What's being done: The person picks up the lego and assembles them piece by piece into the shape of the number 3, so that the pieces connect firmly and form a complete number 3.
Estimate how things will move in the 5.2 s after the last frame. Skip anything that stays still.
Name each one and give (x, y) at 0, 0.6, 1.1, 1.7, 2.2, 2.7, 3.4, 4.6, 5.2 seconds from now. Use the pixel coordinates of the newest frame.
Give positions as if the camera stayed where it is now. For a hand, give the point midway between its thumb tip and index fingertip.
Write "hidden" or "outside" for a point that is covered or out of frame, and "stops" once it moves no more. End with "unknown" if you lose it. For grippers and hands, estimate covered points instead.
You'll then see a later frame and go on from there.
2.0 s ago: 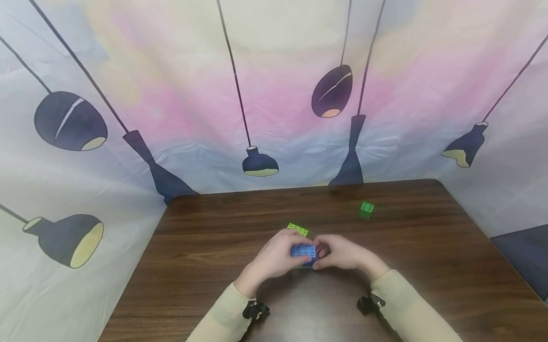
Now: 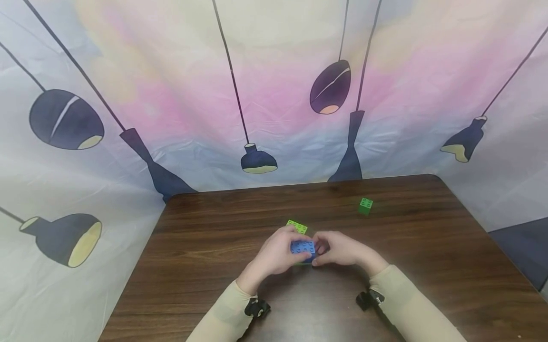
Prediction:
left hand: (305, 250) (305, 250) (304, 249) (291, 244) (290, 249) stops

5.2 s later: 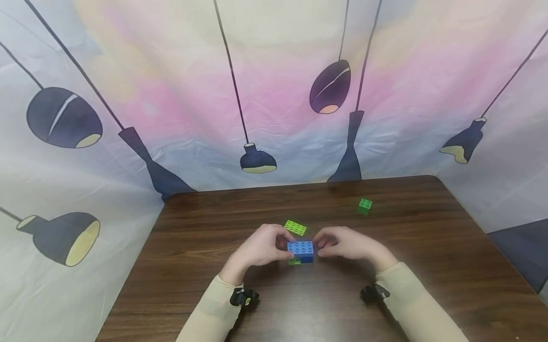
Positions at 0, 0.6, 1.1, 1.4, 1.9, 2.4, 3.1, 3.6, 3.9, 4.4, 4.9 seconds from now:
right hand: (310, 249) (323, 229) (333, 215) (342, 206) (356, 202) (359, 204) (362, 207) stops

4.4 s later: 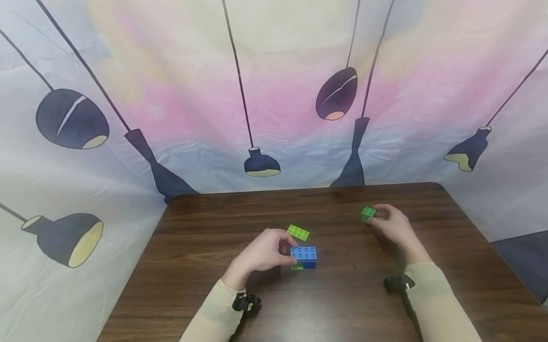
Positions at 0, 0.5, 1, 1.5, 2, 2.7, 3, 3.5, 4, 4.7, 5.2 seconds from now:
small green square lego brick: (368, 214) (370, 215) (369, 215) (365, 215) (352, 216) (331, 226) (326, 233) (319, 240) (315, 243) (313, 245) (312, 246)
right hand: (366, 213) (365, 215) (365, 216) (361, 216) (347, 216) (327, 228) (322, 236) (313, 243) (309, 246) (307, 248) (306, 250)

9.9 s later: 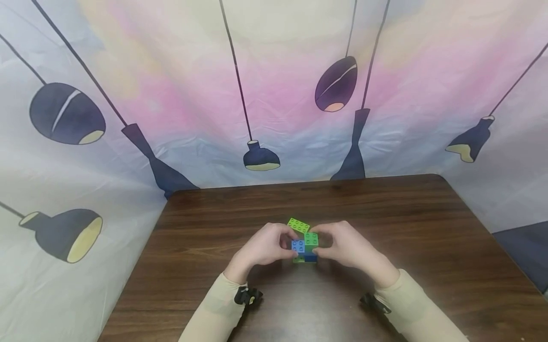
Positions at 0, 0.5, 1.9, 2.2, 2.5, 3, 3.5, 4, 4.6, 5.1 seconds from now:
blue and lime lego stack: (303, 252) (303, 252) (295, 250) stops
small green square lego brick: (312, 242) (312, 243) (303, 242) stops
left hand: (291, 250) (291, 250) (283, 249) stops
right hand: (305, 245) (305, 245) (307, 237) (308, 236) (308, 236) (306, 232) (301, 231) stops

